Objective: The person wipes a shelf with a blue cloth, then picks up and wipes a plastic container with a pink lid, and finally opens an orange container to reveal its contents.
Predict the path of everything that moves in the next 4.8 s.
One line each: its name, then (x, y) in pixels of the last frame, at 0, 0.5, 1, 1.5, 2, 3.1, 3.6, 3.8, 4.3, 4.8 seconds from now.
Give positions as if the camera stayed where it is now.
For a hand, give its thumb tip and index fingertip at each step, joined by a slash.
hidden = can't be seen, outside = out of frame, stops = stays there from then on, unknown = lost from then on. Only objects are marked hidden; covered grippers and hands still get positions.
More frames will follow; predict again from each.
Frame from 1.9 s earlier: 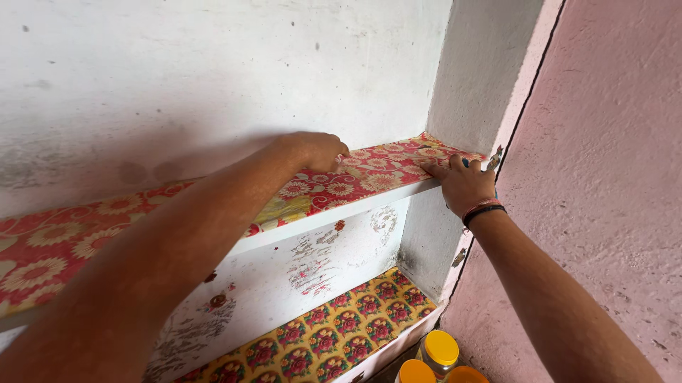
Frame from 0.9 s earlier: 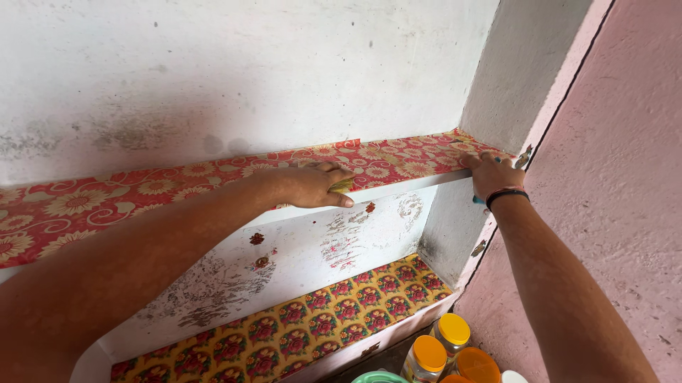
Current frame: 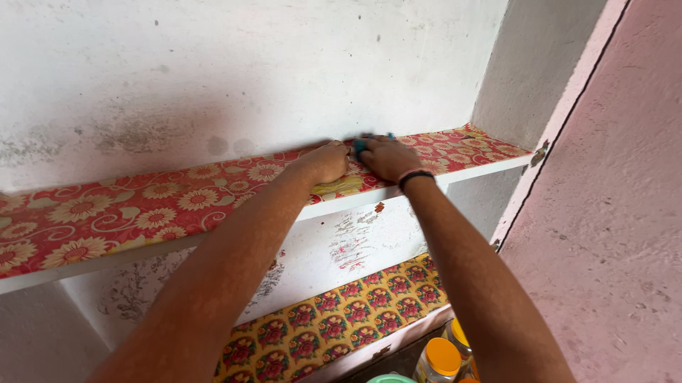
blue cloth: (363, 147) (390, 150) (456, 144) (345, 155) (409, 139) (537, 171) (539, 157) (518, 150) (509, 154) (530, 182)
left hand: (339, 165)/(343, 156) (342, 167)/(349, 153) (341, 167)/(352, 153) (340, 162)/(340, 161) (357, 153)/(357, 150) (363, 159)/(371, 144) (379, 191)/(375, 179) (380, 192)/(378, 174) (324, 221)/(317, 192) (276, 220)/(278, 207)
right hand: (362, 155)/(364, 146) (391, 146)/(386, 135) (448, 147)/(453, 143) (348, 155)/(340, 143) (408, 141)/(410, 137) (538, 171)/(554, 170) (541, 163)/(549, 154) (517, 159)/(526, 148) (517, 165)/(518, 147) (540, 197)/(541, 174)

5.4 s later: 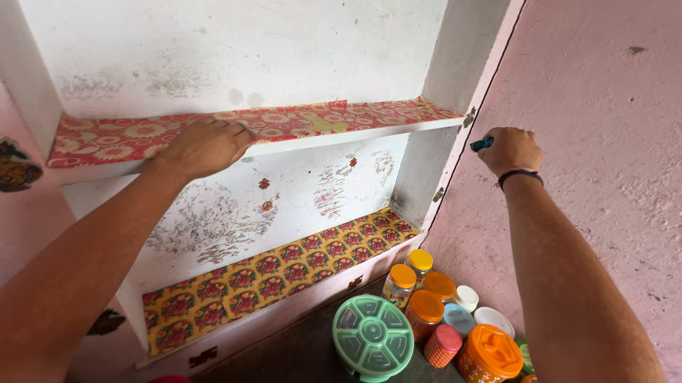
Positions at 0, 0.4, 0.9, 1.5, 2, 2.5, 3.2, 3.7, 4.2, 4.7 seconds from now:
blue cloth: (482, 144) (511, 162) (623, 306) outside outside outside outside outside outside outside
pink jar lid: hidden hidden outside outside outside outside (622, 376) outside outside outside
left hand: (247, 143)/(247, 140) (311, 158)/(323, 151) (491, 254)/(491, 256) (479, 301)/(484, 294) (545, 371)/(551, 349) outside/(602, 344) outside/(613, 361) outside outside outside
right hand: (484, 153)/(487, 140) (516, 172)/(516, 159) (624, 315)/(626, 304) outside outside outside outside outside outside outside

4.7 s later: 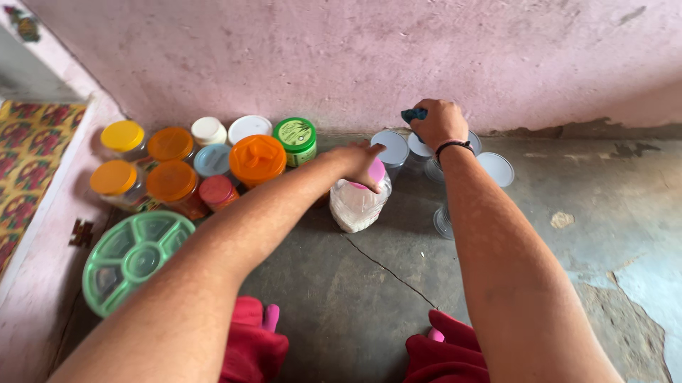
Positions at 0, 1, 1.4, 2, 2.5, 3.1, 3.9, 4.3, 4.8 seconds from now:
blue cloth: (412, 114) (440, 128) (414, 99) (414, 94) (395, 115) (389, 115) (385, 119) (396, 132) (418, 128)
clear plastic jar with white contents: (359, 201) (393, 191) (392, 198) stops
pink jar lid: (370, 171) (402, 166) stops
left hand: (375, 193)/(383, 144) (397, 183)/(417, 158) (407, 67)/(416, 91) (433, 71)/(438, 88) (403, 108)/(404, 91) (399, 108)/(397, 94) (395, 111)/(394, 97) (408, 129)/(407, 115) (417, 95)/(415, 116)
right hand: (414, 121)/(414, 109) (441, 134)/(441, 121) (420, 79)/(423, 73) (438, 73)/(433, 77) (500, 27)/(501, 27) (410, 74)/(408, 68) (434, 95)/(436, 86) (526, 83)/(523, 74) (436, 100)/(417, 105)

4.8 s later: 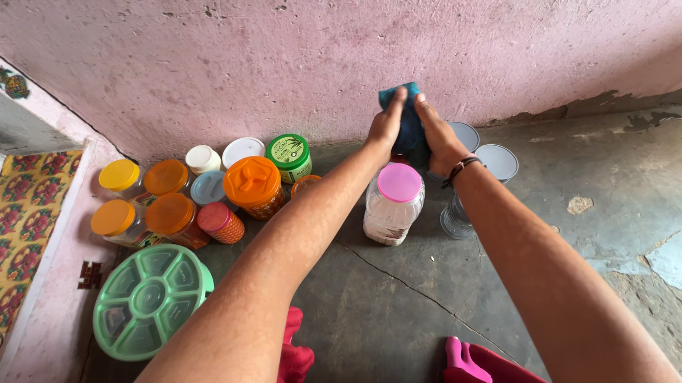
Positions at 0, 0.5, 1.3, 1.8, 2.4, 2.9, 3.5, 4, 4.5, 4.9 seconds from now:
blue cloth: (408, 123) (410, 139) (393, 155) (390, 159) (393, 169) (390, 178) (434, 169) (427, 165) (363, 161) (375, 179)
clear plastic jar with white contents: (392, 210) (392, 210) (398, 195) (395, 196) (391, 191) (386, 201) (380, 200) (370, 194) (343, 192) (337, 176)
pink jar lid: (399, 182) (399, 182) (400, 171) (397, 172) (392, 161) (388, 166) (391, 173) (373, 168) (331, 152) (326, 148)
left hand: (402, 91)/(405, 113) (396, 124)/(397, 112) (374, 201)/(380, 158) (379, 202)/(384, 165) (382, 196)/(387, 149) (384, 197)/(389, 150) (389, 203)/(389, 153) (380, 195)/(388, 160) (349, 156)/(346, 158) (349, 153)/(343, 156)
right hand: (418, 94)/(402, 101) (399, 135)/(400, 123) (387, 172)/(387, 145) (397, 166)/(384, 154) (405, 184)/(390, 183) (403, 189)/(390, 186) (436, 170)/(427, 162) (432, 165)/(421, 155) (359, 165)/(361, 155) (374, 173)/(378, 166)

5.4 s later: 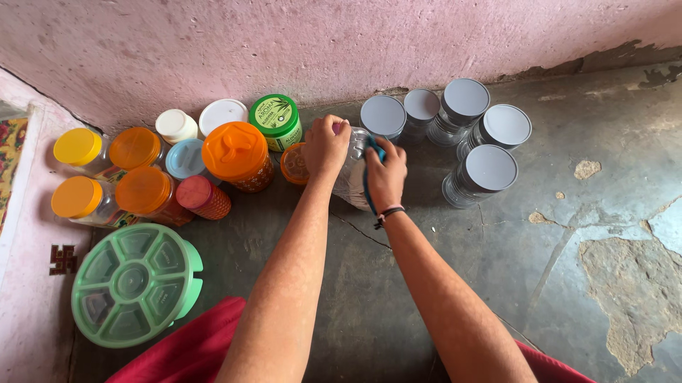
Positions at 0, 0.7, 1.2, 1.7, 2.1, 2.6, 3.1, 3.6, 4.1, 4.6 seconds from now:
blue cloth: (373, 165) (393, 181) (370, 129) (402, 186) (407, 183) (405, 183) (387, 180) (398, 167) (369, 103) (359, 201)
clear plastic jar with white contents: (353, 170) (360, 168) (358, 185) (368, 181) (377, 210) (379, 212) (376, 207) (378, 193) stops
pink jar lid: (336, 130) (338, 132) (345, 137) (350, 132) (365, 158) (372, 167) (345, 158) (319, 138) (332, 119) (346, 98)
left hand: (348, 123)/(341, 126) (350, 125)/(345, 127) (357, 127)/(351, 128) (367, 127)/(348, 117) (380, 175)/(386, 144) (383, 176)/(386, 157) (376, 129)/(349, 137) (292, 106)/(322, 111) (347, 91)/(373, 84) (362, 86)/(362, 89)
right hand: (370, 151)/(376, 140) (394, 154)/(398, 149) (367, 131)/(370, 121) (406, 165)/(408, 161) (390, 198)/(392, 143) (380, 207)/(385, 143) (362, 204)/(385, 143) (370, 192)/(408, 142) (360, 112)/(371, 94) (364, 204)/(355, 191)

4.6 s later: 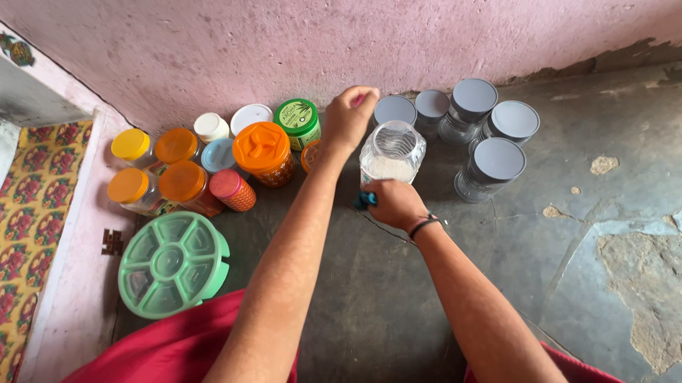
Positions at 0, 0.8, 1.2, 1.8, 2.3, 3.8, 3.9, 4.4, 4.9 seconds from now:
blue cloth: (367, 199) (424, 146) (421, 142) (422, 163) (447, 134) (373, 122) (376, 118) (413, 128) (407, 118)
clear plastic jar with white contents: (391, 160) (383, 167) (394, 161) (401, 158) (403, 156) (374, 164) (369, 165) (359, 174) (364, 179)
pink jar lid: (358, 102) (404, 137) (403, 132) (396, 146) (410, 142) (386, 151) (386, 148) (387, 145) (369, 143)
left hand: (373, 91)/(373, 94) (421, 135)/(410, 126) (418, 140)/(414, 119) (387, 172)/(418, 128) (415, 164)/(404, 125) (374, 178)/(384, 143) (376, 174)/(387, 138) (395, 174)/(381, 117) (378, 165)/(362, 126)
right hand: (371, 202)/(364, 189) (419, 143)/(420, 132) (421, 144)/(417, 127) (434, 165)/(416, 129) (458, 135)/(431, 121) (369, 129)/(377, 115) (374, 123)/(384, 111) (406, 135)/(418, 127) (406, 129)/(413, 117)

